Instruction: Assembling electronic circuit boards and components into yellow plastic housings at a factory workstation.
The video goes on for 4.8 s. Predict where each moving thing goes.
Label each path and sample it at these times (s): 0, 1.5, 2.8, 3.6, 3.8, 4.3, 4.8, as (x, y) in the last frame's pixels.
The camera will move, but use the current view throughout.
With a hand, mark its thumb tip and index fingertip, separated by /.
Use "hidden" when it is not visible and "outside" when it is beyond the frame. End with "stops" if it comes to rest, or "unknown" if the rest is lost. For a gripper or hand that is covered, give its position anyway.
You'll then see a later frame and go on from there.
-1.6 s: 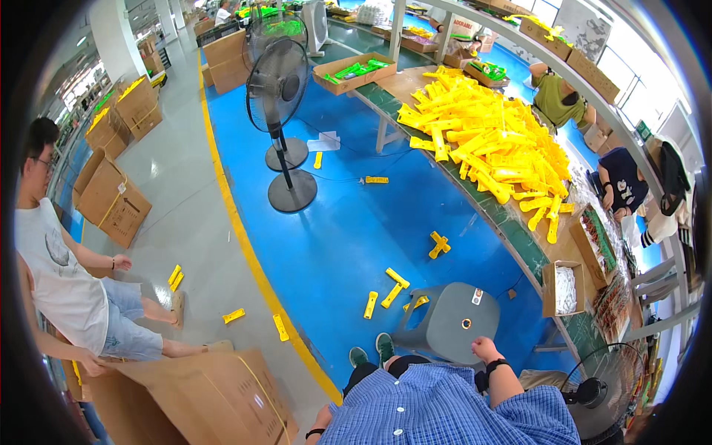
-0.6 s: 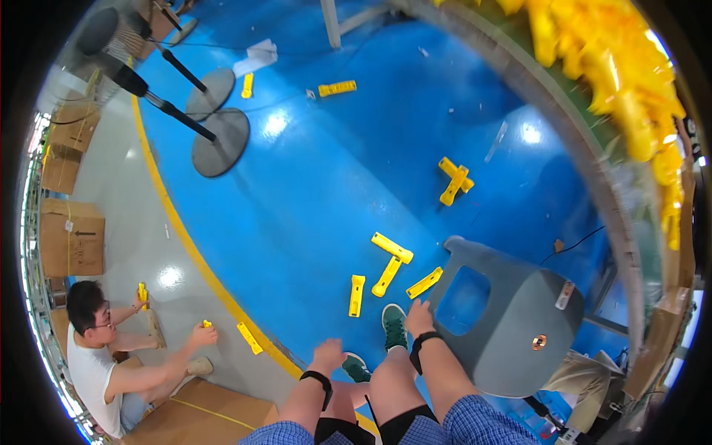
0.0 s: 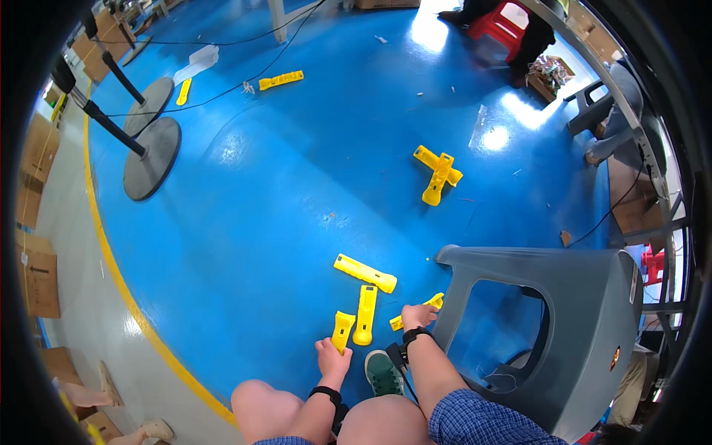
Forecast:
bunch of yellow plastic housings: (356, 315) (364, 297) outside hidden hidden hidden hidden
bunch of yellow plastic housings: (438, 175) (398, 194) (317, 350) hidden hidden hidden hidden
left hand: (347, 348)/(329, 340) (339, 327)/(348, 313) outside/(209, 411) unknown
right hand: (410, 307)/(440, 310) (412, 214)/(404, 192) (293, 422)/(298, 326) unknown

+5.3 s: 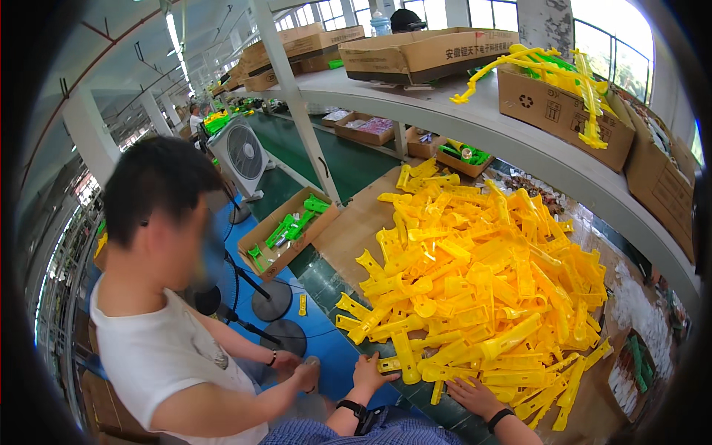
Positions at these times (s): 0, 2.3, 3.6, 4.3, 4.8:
left hand: (397, 372)/(376, 351) (252, 410)/(255, 409) outside outside outside
right hand: (461, 398)/(451, 390) outside outside outside outside

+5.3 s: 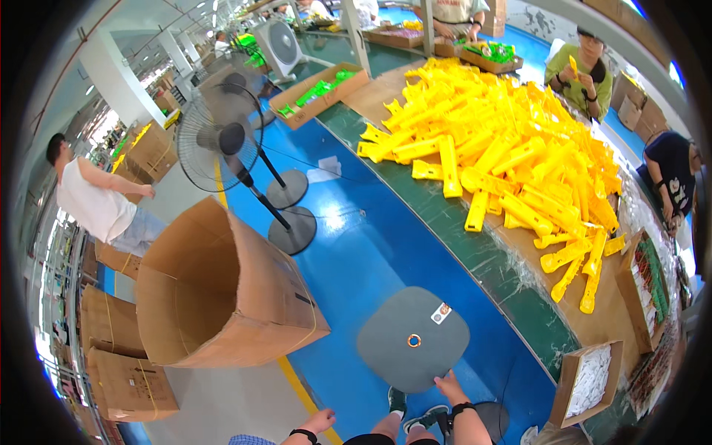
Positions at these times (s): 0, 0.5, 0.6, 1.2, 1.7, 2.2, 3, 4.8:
small cardboard box of white parts: (587, 382) (587, 382) (587, 382) (587, 382) (591, 381) (586, 366) (602, 337) (602, 337)
left hand: (333, 420)/(331, 414) (314, 424)/(313, 421) (320, 427)/(319, 425) (343, 420)/(340, 416) (402, 390)/(399, 377) (421, 358)/(418, 350) (484, 246)/(457, 204) (455, 230)/(458, 213)
right hand: (432, 379)/(440, 372) (495, 400)/(497, 400) (498, 396)/(501, 395) (504, 387)/(504, 392) (557, 383)/(578, 364) (545, 383)/(555, 358) (527, 292)/(535, 267) (527, 314)/(545, 298)

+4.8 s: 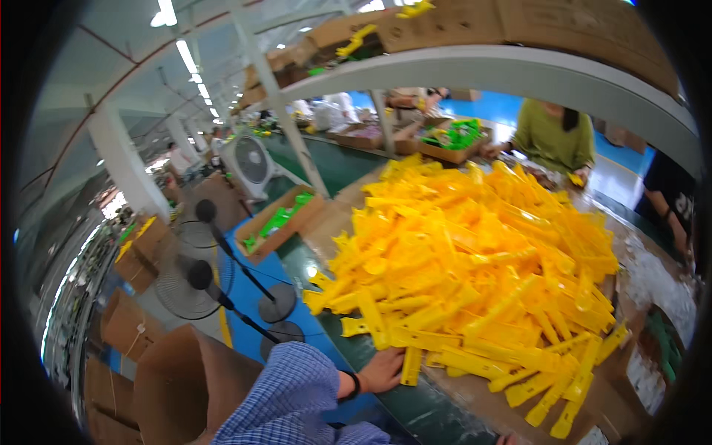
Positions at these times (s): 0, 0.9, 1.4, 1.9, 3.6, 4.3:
pile of yellow plastic housings: (473, 273) (473, 273) (475, 272) (473, 262) (477, 262) (483, 262)
left hand: (407, 372)/(412, 352) (398, 370)/(402, 348) (368, 353)/(354, 309) (380, 343)/(379, 302) (337, 307)/(330, 268) (345, 301)/(341, 265)
right hand: outside/(508, 436) (361, 438)/(375, 399) (375, 385)/(376, 359) (425, 372)/(408, 351) (432, 368)/(412, 354) (431, 358)/(421, 344)

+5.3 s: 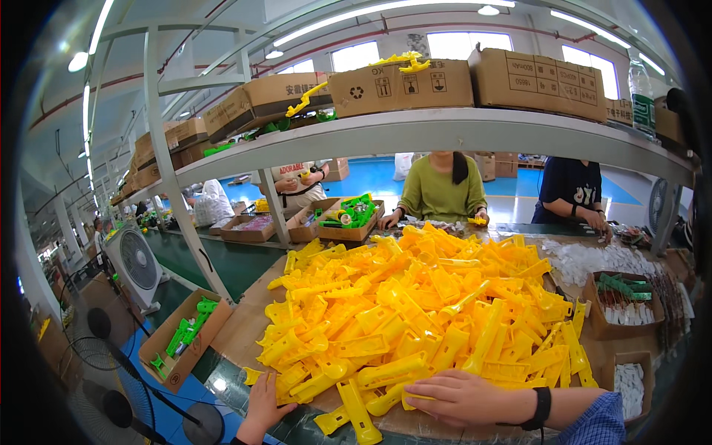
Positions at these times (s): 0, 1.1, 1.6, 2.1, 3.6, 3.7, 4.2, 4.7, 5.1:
pile of yellow plastic housings: (417, 323) (424, 322) (416, 319) (425, 317) (431, 328) stops
left hand: (297, 409)/(273, 377) (366, 440)/(343, 398) (381, 435)/(359, 397) (383, 423)/(362, 377) outside/(457, 444) outside outside stops
right hand: (438, 419)/(413, 405) (452, 440)/(434, 431) (458, 421)/(438, 421) (459, 411)/(448, 410) outside/(566, 432) outside/(566, 428) stops

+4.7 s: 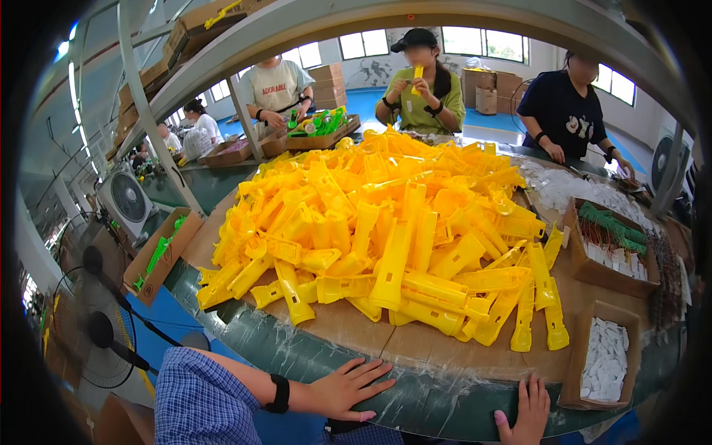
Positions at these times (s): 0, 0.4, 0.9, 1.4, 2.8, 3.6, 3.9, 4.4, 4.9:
pile of yellow plastic housings: (384, 228) (384, 228) (384, 228) (384, 228) (361, 232) (381, 228) (388, 222) (384, 220) (378, 217)
left hand: (375, 413)/(394, 380) (376, 413)/(396, 379) (375, 412)/(394, 378) (377, 409)/(397, 374) (362, 292)/(358, 247) (319, 312)/(294, 258) (262, 300)/(226, 263) (233, 298)/(216, 277) (242, 315)/(227, 271)

